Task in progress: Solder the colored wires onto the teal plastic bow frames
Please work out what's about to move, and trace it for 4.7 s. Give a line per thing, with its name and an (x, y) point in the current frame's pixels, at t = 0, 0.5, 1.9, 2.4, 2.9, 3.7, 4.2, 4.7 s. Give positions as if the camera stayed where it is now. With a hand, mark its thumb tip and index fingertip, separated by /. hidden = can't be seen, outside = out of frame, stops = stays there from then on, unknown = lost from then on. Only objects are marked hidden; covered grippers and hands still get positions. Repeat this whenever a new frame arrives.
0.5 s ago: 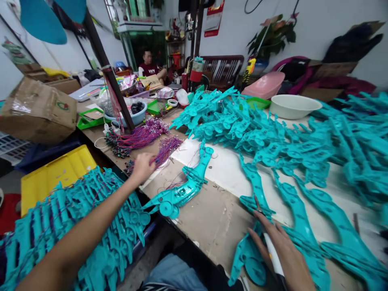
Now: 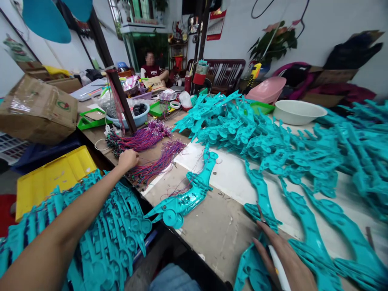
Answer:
white-handled soldering iron: (281, 269) (278, 268) outside outside (322, 290) outside outside outside
teal plastic bow frame: (265, 219) (264, 217) (288, 236) (288, 236) (288, 236) (288, 234) stops
red and blue wire lead: hidden (151, 166) (298, 210) (291, 269) (265, 248) (274, 229) stops
left hand: (139, 158)/(140, 157) (150, 166)/(149, 168) (316, 218)/(279, 204) (272, 257)/(250, 253) (263, 253)/(253, 254) (271, 250)/(264, 248) (266, 250)/(264, 250) (267, 250)/(264, 250)

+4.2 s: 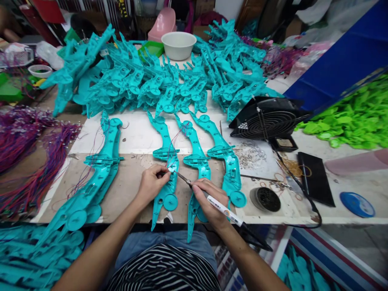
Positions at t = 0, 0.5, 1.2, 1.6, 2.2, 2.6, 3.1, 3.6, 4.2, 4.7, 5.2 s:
white-handled soldering iron: (221, 209) (224, 210) (202, 180) (193, 182) (214, 219) (215, 226) (217, 226) (223, 219) (223, 196) (208, 171) (168, 145)
teal plastic bow frame: (168, 155) (168, 156) (168, 155) (166, 155) (166, 155) (167, 155) (167, 155) (166, 156) (167, 155) (158, 156) (159, 156)
teal plastic bow frame: (198, 161) (198, 161) (198, 161) (198, 161) (198, 161) (198, 161) (198, 161) (198, 161) (197, 163) (196, 160) (197, 151)
red and blue wire lead: (170, 154) (170, 154) (170, 155) (167, 163) (167, 162) (167, 164) (167, 163) (167, 164) (167, 163) (154, 163) (158, 158)
left hand: (169, 173)/(170, 174) (169, 173)/(169, 174) (169, 173)/(170, 174) (168, 174)/(169, 166) (164, 180)/(165, 181) (163, 180)/(165, 182) (164, 180)/(165, 182) (163, 180)/(165, 182) (163, 180)/(164, 182) (155, 180)/(148, 165) (160, 182)/(156, 170)
right hand: (194, 185)/(188, 187) (197, 185)/(190, 186) (181, 167)/(180, 156) (176, 168)/(170, 159) (185, 194)/(179, 189) (186, 201)/(179, 200) (187, 201)/(179, 199) (196, 194)/(188, 192) (204, 178)/(199, 169) (192, 158)/(188, 149) (166, 139)/(155, 137)

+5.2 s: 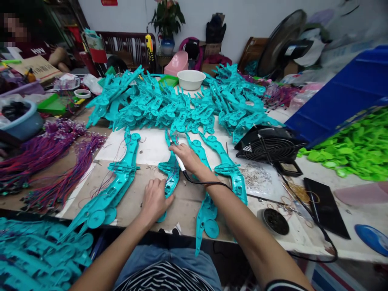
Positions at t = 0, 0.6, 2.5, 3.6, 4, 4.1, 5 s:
white-handled soldering iron: (179, 160) (221, 196) (192, 196) (192, 203) (189, 206) (188, 206) (228, 176)
teal plastic bow frame: (171, 169) (119, 169) (120, 164) stops
teal plastic bow frame: (205, 168) (206, 174) (188, 171) (187, 174) (185, 175) stops
red and blue wire lead: hidden hidden hidden outside outside outside (160, 167)
left hand: (169, 193)/(167, 182) (120, 194)/(119, 179) unknown
right hand: (178, 155)/(168, 152) (204, 181)/(202, 171) (181, 193)/(181, 182) (180, 192)/(180, 184) (177, 193)/(178, 185) (177, 194)/(177, 185) (190, 171)/(192, 158)

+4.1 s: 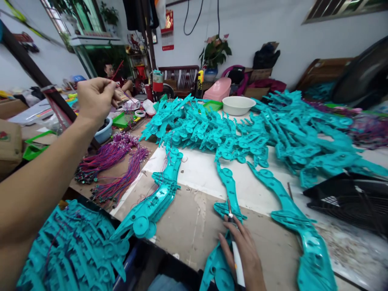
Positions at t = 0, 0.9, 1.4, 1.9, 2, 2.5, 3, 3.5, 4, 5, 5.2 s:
white-handled soldering iron: (236, 257) (322, 247) (258, 239) (255, 268) outside outside outside outside outside outside outside
teal plastic bow frame: (230, 212) (233, 216) (233, 216) (232, 218) (235, 218) (230, 217) (231, 217) (232, 218) (232, 218) (232, 221) (232, 222)
red and blue wire lead: (118, 71) (223, 205) (215, 221) (220, 224) (216, 221) (218, 222) (219, 222) (219, 223) (219, 223) (218, 225) (217, 226)
left hand: (111, 81)/(117, 88) (205, 192)/(196, 188) (226, 235)/(215, 240) (230, 245)/(221, 242) (227, 247)/(219, 246) (221, 251)/(221, 255) (223, 252)/(221, 255) (225, 252)/(223, 256) (225, 252)/(223, 257) (224, 256)/(216, 257) (227, 257)/(216, 255)
right hand: (221, 234)/(221, 222) (258, 220)/(257, 203) (231, 218)/(228, 206) (230, 242)/(228, 231) (245, 256)/(239, 237) outside outside outside outside outside outside

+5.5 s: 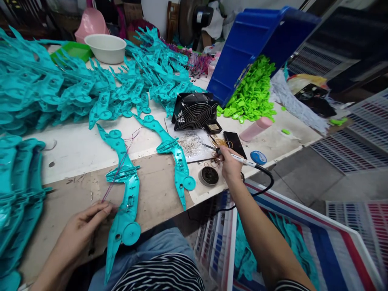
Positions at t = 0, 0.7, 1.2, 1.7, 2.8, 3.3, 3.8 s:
white-handled soldering iron: (239, 159) (190, 219) (184, 222) (182, 223) (189, 176) (173, 193) (124, 178)
teal plastic bow frame: (125, 175) (124, 173) (124, 173) (124, 173) (124, 173) (112, 179) (109, 184)
teal plastic bow frame: (170, 146) (170, 146) (170, 146) (170, 146) (169, 146) (157, 157) (153, 156)
red and blue wire lead: (108, 192) (117, 187) (118, 188) (118, 188) (119, 187) (94, 195) (90, 204)
left hand: (112, 208)/(113, 209) (126, 197)/(128, 198) (127, 198)/(128, 201) (127, 198)/(128, 202) (126, 198)/(127, 201) (105, 226)/(97, 206) (89, 243)/(89, 218)
right hand: (220, 145)/(216, 147) (160, 203)/(152, 205) (153, 207)/(146, 208) (152, 208)/(144, 210) (178, 163)/(176, 154) (159, 176)/(156, 166) (114, 169)/(98, 169)

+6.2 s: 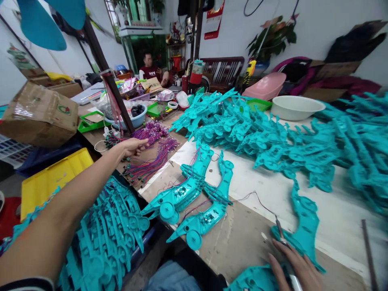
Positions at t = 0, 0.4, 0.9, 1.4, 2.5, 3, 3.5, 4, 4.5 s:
white-handled soldering iron: (292, 276) (294, 281) (296, 290) outside outside outside outside outside outside
teal plastic bow frame: (295, 249) (299, 249) (301, 249) (301, 250) (311, 273) (311, 273) (314, 271) (309, 267) (308, 268)
red and blue wire lead: (145, 144) (164, 114) (151, 93) (153, 91) (334, 246) (281, 254) (285, 262) (286, 268) (304, 260)
left hand: (151, 140)/(147, 142) (164, 102)/(162, 104) (150, 94)/(155, 98) (151, 92)/(153, 95) (349, 244)/(304, 220) (302, 279)/(272, 265) outside/(281, 287) (297, 290)/(277, 274) outside
right hand: (271, 261)/(271, 239) (271, 261)/(274, 239) (271, 260)/(273, 240) (272, 260)/(275, 242) (373, 287)/(354, 248) (309, 255)/(307, 240) (296, 273)/(297, 259) outside/(316, 287) outside

